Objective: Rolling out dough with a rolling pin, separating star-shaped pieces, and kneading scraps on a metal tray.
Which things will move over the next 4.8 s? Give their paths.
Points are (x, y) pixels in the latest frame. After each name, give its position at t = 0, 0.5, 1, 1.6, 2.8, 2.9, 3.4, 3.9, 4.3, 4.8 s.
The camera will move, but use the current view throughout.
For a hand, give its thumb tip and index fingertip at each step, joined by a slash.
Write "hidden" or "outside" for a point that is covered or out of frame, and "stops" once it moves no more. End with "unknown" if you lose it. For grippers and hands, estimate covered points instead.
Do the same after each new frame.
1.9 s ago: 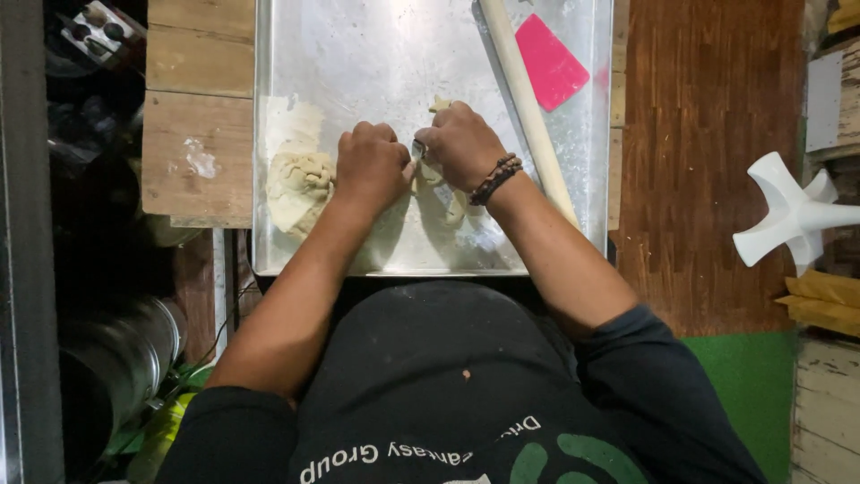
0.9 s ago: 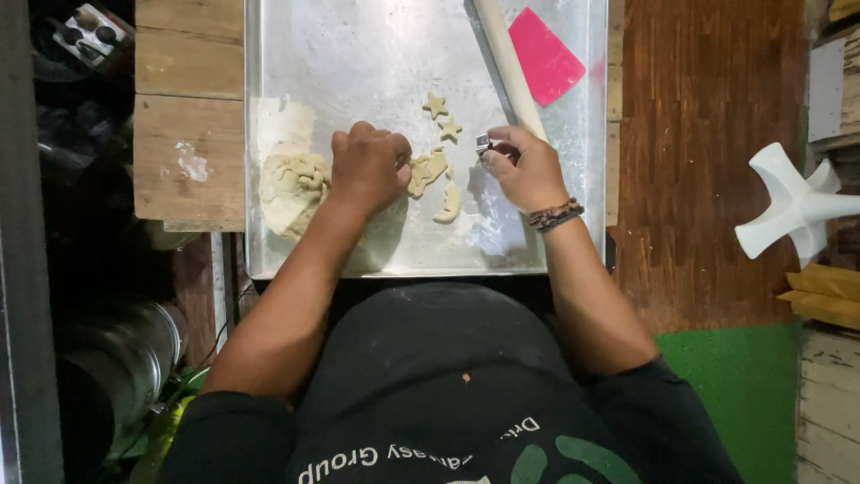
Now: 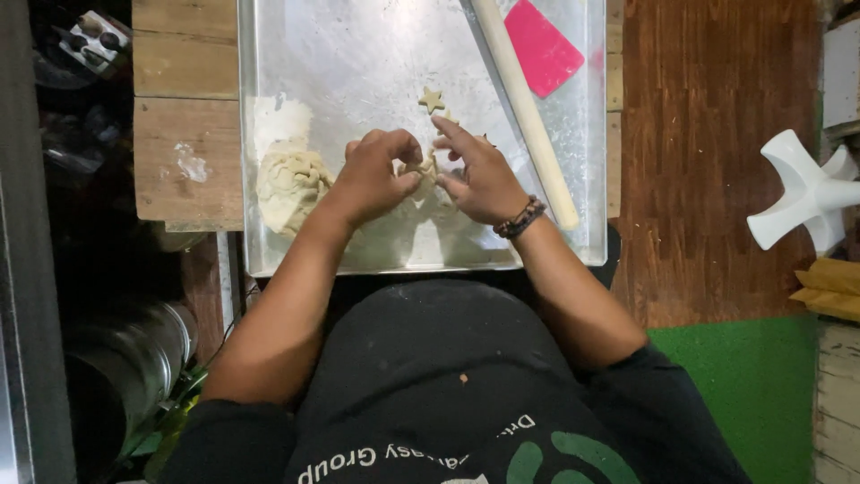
left hand: (416, 179)/(418, 160) (409, 178)/(413, 158) (422, 202)/(422, 173) (419, 184)/(414, 157) (414, 182)/(425, 141) (413, 183)/(423, 141) (415, 194)/(430, 141) (418, 196)/(425, 144) (401, 184)/(416, 140) (415, 199)/(425, 161)
right hand: (441, 181)/(436, 119) (430, 193)/(423, 150) (440, 182)/(431, 152) (434, 184)/(432, 154) (430, 187)/(430, 152) (431, 188)/(431, 153) (426, 186)/(427, 149) (424, 192)/(427, 155) (431, 184)/(436, 151) (429, 194)/(433, 153)

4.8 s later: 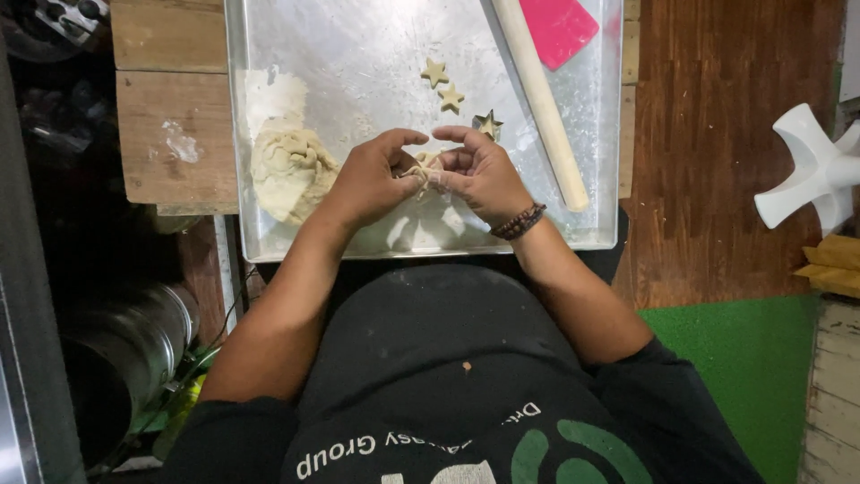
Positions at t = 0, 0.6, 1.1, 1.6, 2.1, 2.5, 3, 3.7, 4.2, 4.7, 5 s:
dough star: (450, 98) (450, 98) (450, 98) (450, 98) (450, 98) (450, 98) (450, 97) (446, 97) (447, 92) (442, 84) (448, 58)
dough star: (435, 164) (462, 133) outside outside outside stops
left hand: (416, 183)/(427, 143) (397, 163)/(417, 125) (209, 61)/(216, 61) (212, 67)/(223, 71) (209, 65)/(221, 73) (211, 66)/(225, 75) (211, 65)/(225, 70) (213, 70)/(225, 76) (215, 70)/(224, 72) (211, 68)/(224, 74) (209, 66)/(221, 75)
right hand: (431, 177)/(435, 133) (459, 128)/(463, 111) outside outside (507, 4)/outside (484, 97)/(470, 90) (447, 108)/(454, 87) (447, 97)/(448, 95) (451, 95)/(446, 66) (437, 104)/(436, 74) (449, 67)/(441, 43)

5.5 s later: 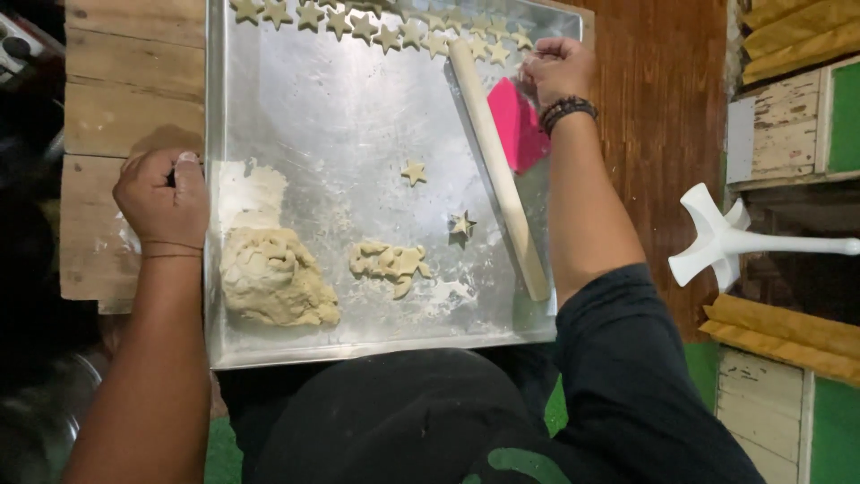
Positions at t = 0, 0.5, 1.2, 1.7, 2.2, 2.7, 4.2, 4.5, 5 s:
dough star: (414, 172) (414, 172) (410, 169) (516, 80) hidden hidden hidden hidden hidden
right hand: (527, 61)/(536, 48) (518, 58)/(518, 52) (409, 171)/(407, 141) (522, 81)/(525, 61) (536, 53)/(523, 49) (464, 192)/(460, 183) (487, 223)/(482, 209) (459, 227)/(465, 238) (467, 229)/(468, 241)

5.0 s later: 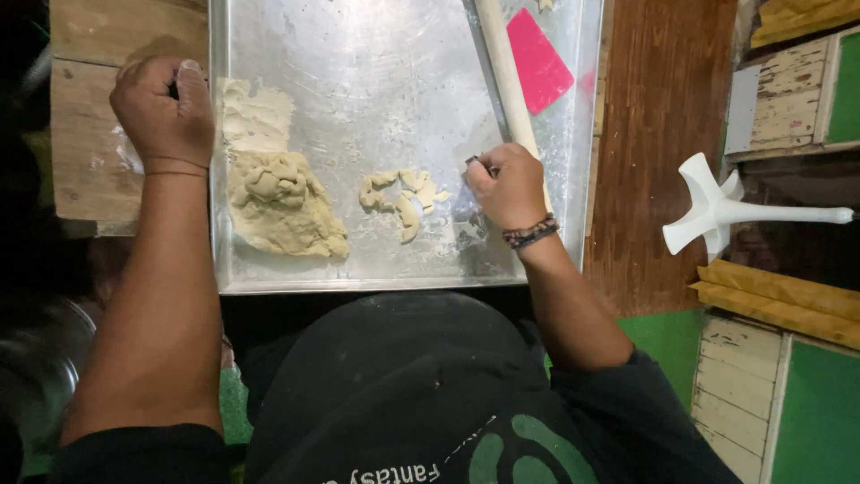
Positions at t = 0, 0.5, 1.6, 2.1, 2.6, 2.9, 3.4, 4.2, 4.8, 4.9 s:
metal star cookie cutter: (477, 165) (487, 175) (484, 225) (474, 238) stops
dough star: hidden (473, 180) (473, 180) (458, 195) (441, 206) (438, 204) (437, 210) stops
left hand: (183, 69)/(195, 82) (181, 67)/(192, 95) (176, 66)/(186, 93) (182, 65)/(196, 57) (422, 209)/(422, 174) (425, 212)/(418, 169) (422, 218)/(419, 174) (423, 217)/(417, 183) stops
right hand: (478, 167)/(478, 180) (488, 169)/(487, 195) (482, 214)/(486, 223) (467, 197)/(474, 196) (437, 204)/(436, 195) (436, 200)/(436, 192) (444, 193)/(437, 181) (436, 206)/(432, 183) (426, 208)/(431, 186) (437, 204)/(443, 180)

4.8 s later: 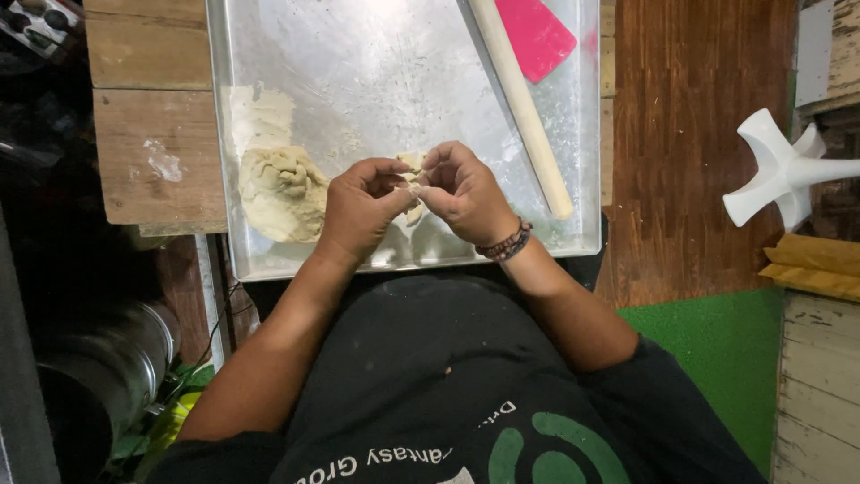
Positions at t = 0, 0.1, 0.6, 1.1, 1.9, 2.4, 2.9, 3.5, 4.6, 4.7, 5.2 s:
dough star: (414, 188) (415, 187) (407, 194) (409, 189) (414, 190) (413, 183) (425, 168) (445, 162) outside outside outside
left hand: (415, 197)/(409, 167) (413, 192)/(404, 165) (408, 205)/(397, 157) (411, 202)/(395, 153) (414, 207)/(411, 160) (410, 185)/(409, 173) (423, 168)/(422, 166) (396, 130)/(401, 130) (187, 133)/(198, 131) (184, 130)/(194, 130) (185, 133)/(190, 131)
right hand: (415, 189)/(418, 166) (425, 183)/(429, 160) (437, 176)/(428, 165) (421, 186)/(415, 169) (423, 188)/(420, 164) (415, 193)/(413, 182) (421, 182)/(421, 164) (440, 172)/(436, 156) outside outside (293, 216)/(293, 194)

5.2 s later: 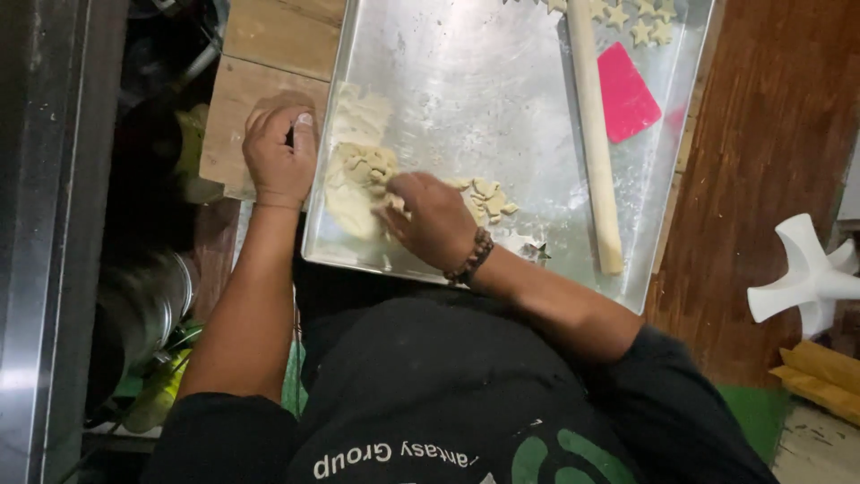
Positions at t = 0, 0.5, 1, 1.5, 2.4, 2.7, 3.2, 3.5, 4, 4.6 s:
dough scraps: (484, 200) (484, 200) (484, 200) (484, 200) (467, 206) (482, 205) (491, 183) hidden hidden hidden
small torn piece of dough: (392, 202) (416, 192) (441, 181) (468, 171) hidden hidden hidden hidden hidden hidden
left hand: (304, 113)/(307, 113) (340, 141)/(354, 130) (360, 131)/(373, 119) (362, 130)/(375, 125) (447, 204)/(471, 180) (446, 194)/(471, 172) (473, 180)/(478, 149) (544, 212)/(540, 165) (584, 237)/(549, 243) (565, 194)/(565, 134)
right hand: (373, 211)/(380, 192) (364, 187)/(373, 180) (373, 189)/(388, 188) (480, 180)/(475, 162) (476, 216)/(475, 193) (481, 217)/(479, 182) (480, 188)/(476, 162) (515, 190)/(506, 188) (575, 154)/(505, 129) (519, 187)/(519, 160)

